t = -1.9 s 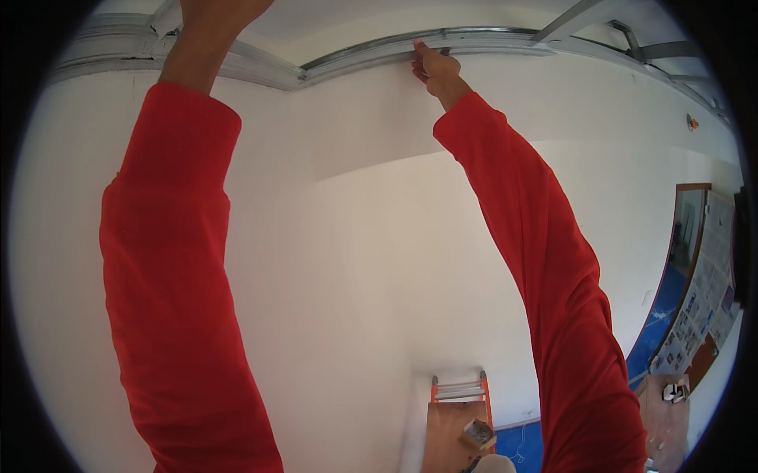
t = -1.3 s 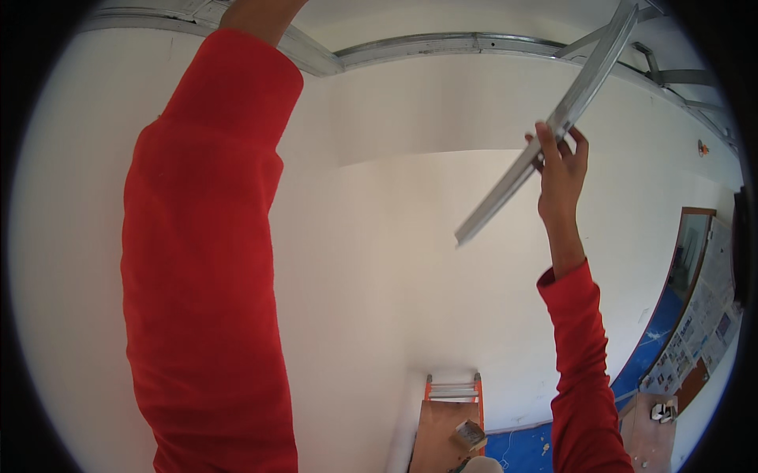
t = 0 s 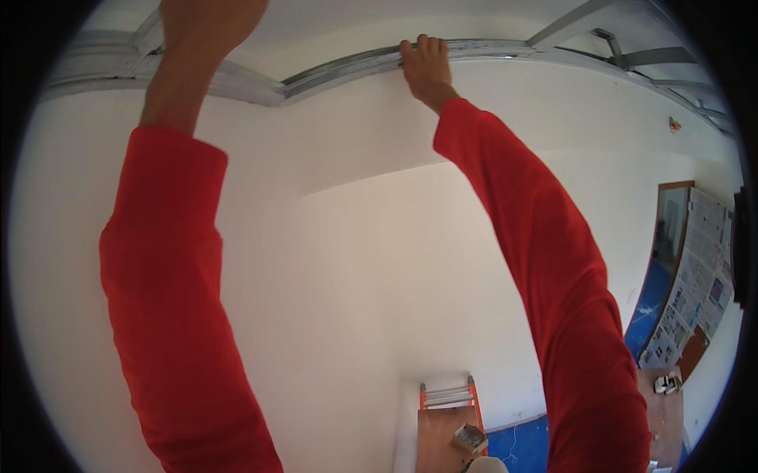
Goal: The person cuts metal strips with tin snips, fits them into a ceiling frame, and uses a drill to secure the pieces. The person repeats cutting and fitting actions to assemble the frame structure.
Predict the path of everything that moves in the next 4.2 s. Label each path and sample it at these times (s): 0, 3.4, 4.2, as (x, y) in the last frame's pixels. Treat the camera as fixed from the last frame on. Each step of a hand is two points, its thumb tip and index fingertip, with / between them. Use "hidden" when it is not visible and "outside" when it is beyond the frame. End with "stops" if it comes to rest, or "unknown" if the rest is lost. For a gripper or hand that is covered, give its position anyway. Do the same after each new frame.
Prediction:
silver metal channel strip: (403, 57) (501, 428) outside
left hand: outside (372, 375)/(380, 348) (436, 451)/(445, 454)
right hand: (405, 62)/(408, 46) (487, 435)/(493, 421) (445, 467)/(445, 462)

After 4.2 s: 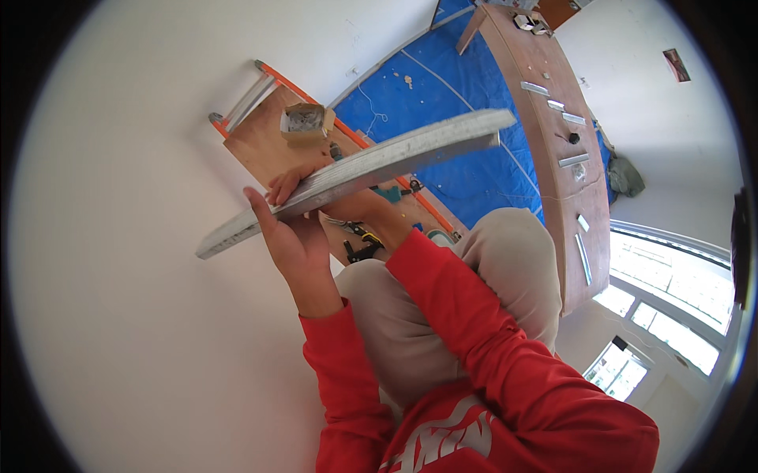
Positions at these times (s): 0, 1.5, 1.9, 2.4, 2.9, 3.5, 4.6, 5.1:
silver metal channel strip: (347, 175) (310, 151) (311, 130) (319, 140) (318, 142) (315, 142) (313, 138) (304, 141)
yellow and black tin snips: (361, 232) (357, 255) (450, 211) stops
left hand: (240, 193)/(271, 176) (242, 159)/(257, 154) (257, 135)/(261, 145) (251, 144)/(255, 154) (252, 146)/(255, 155) (256, 147)/(256, 159) (287, 130)/(286, 137) (281, 130)/(273, 137)
right hand: (286, 201)/(277, 193) (359, 259)/(362, 263) (434, 257)/(445, 202) (435, 254)/(452, 194) (433, 252)/(449, 192) (431, 248)/(446, 193) (438, 224)/(439, 201) (437, 228)/(439, 216)

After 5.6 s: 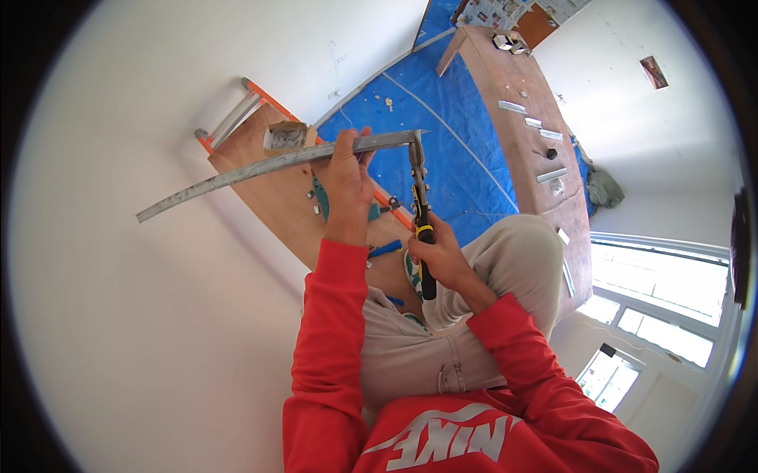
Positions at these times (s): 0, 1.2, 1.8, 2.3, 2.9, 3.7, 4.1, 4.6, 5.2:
silver metal channel strip: (284, 160) (287, 145) (294, 151) (291, 140) (280, 116) (283, 117) (280, 118) (265, 127) (263, 128)
yellow and black tin snips: (422, 215) (423, 215) (423, 213) (418, 224) (437, 263) (425, 261) (424, 263) (414, 259) (416, 269)
left hand: (355, 129)/(327, 130) (350, 121)/(327, 124) (354, 125)/(334, 130) (331, 121)/(315, 121) (311, 117)/(271, 116) (308, 118)/(261, 111) (304, 117)/(261, 107) (291, 119)/(244, 117) (290, 117)/(249, 120)
right hand: (408, 239)/(411, 229) (410, 252)/(411, 237) (407, 242)/(412, 229) (410, 262)/(405, 245) (438, 313)/(429, 274) (440, 310)/(416, 281) (432, 311)/(413, 284) (413, 303)/(404, 279) (431, 312)/(408, 290)

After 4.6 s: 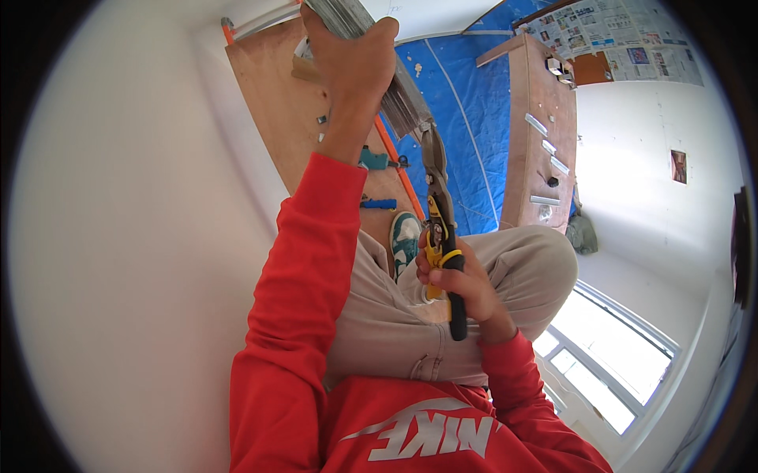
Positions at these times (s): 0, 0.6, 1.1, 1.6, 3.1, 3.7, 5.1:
silver metal channel strip: (343, 17) (332, 20) (335, 49) (340, 53) (339, 54) (346, 54) (332, 51)
yellow and black tin snips: (443, 229) (440, 241) (449, 200) (453, 200) (463, 170) (457, 171) (447, 173)
left hand: (384, 21)/outside (375, 21)/(317, 7) (363, 20)/(369, 30) (389, 32)/(362, 36) (381, 33)/(353, 37) (391, 33)/(374, 31) (373, 29)/(346, 33)
right hand: (429, 277)/(419, 246) (444, 293)/(419, 260) (425, 235)/(437, 201) (430, 233)/(438, 200) (439, 201)/(442, 190) (436, 204)/(435, 192) (425, 208)/(424, 189)

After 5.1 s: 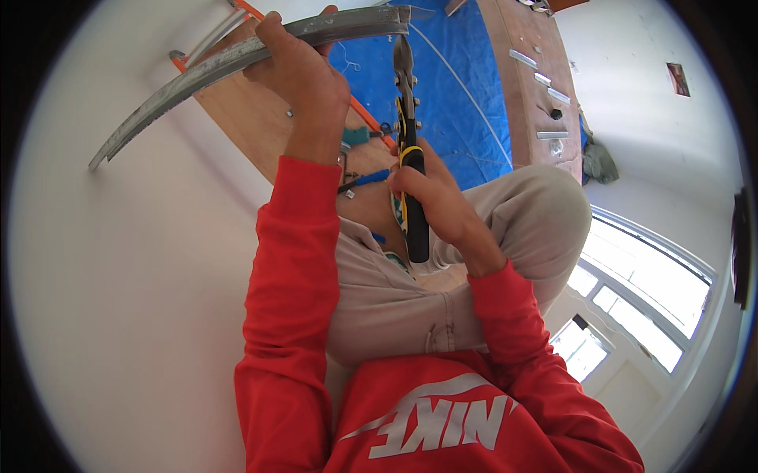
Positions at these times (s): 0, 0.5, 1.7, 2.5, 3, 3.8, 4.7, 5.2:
silver metal channel strip: (246, 52) (244, 53) (246, 55) (250, 52) (254, 55) (247, 55) (246, 60) (242, 69)
yellow and black tin snips: (409, 130) (408, 127) (411, 124) (412, 124) (411, 129) (406, 133) (401, 135) (385, 136)
left hand: (271, 16)/(259, 29) (271, 13)/(256, 28) (279, 15)/(263, 35) (284, 15)/(266, 23) (284, 20)/(286, 25) (301, 14)/(270, 22) (294, 21)/(267, 40) (294, 32)/(267, 48)
right hand: (392, 175)/(392, 154) (389, 173)/(389, 151) (393, 166)/(396, 152) (392, 168)/(400, 150) (389, 172)/(401, 141) (387, 172)/(394, 150) (380, 170)/(382, 158) (362, 162)/(371, 162)

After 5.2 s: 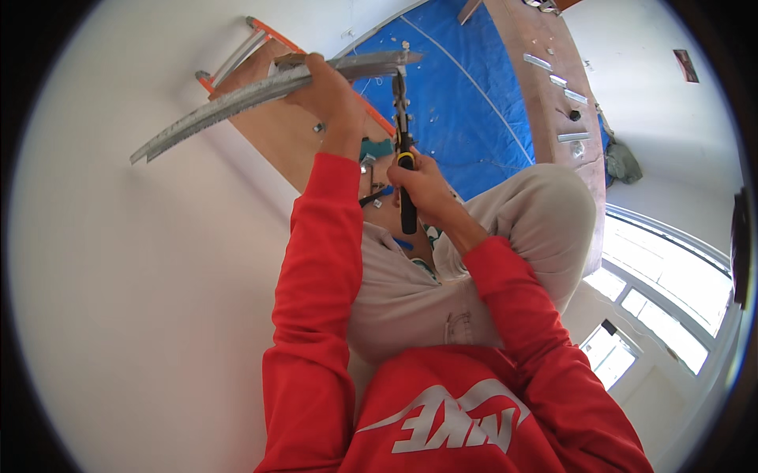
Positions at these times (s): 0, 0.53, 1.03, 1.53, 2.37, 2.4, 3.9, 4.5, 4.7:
silver metal channel strip: (270, 89) (265, 86) (273, 86) (236, 73) (269, 57) (270, 57) (285, 49) (264, 57) (264, 57)
yellow and black tin snips: (404, 144) (405, 147) (404, 141) (422, 183) (437, 196) (437, 197) (424, 196) stops
left hand: (314, 54)/(291, 69) (313, 47)/(292, 72) (279, 42)/(296, 58) (234, 42)/(237, 59) (276, 26)/(268, 41) (277, 27)/(267, 43) (295, 27)/(276, 39) (273, 36)/(269, 43) (270, 35)/(271, 41)
right hand: (384, 169)/(393, 169) (390, 176)/(396, 169) (395, 177)/(401, 155) (426, 228)/(414, 192) (444, 244)/(431, 215) (444, 244)/(431, 217) (431, 245)/(426, 225) stops

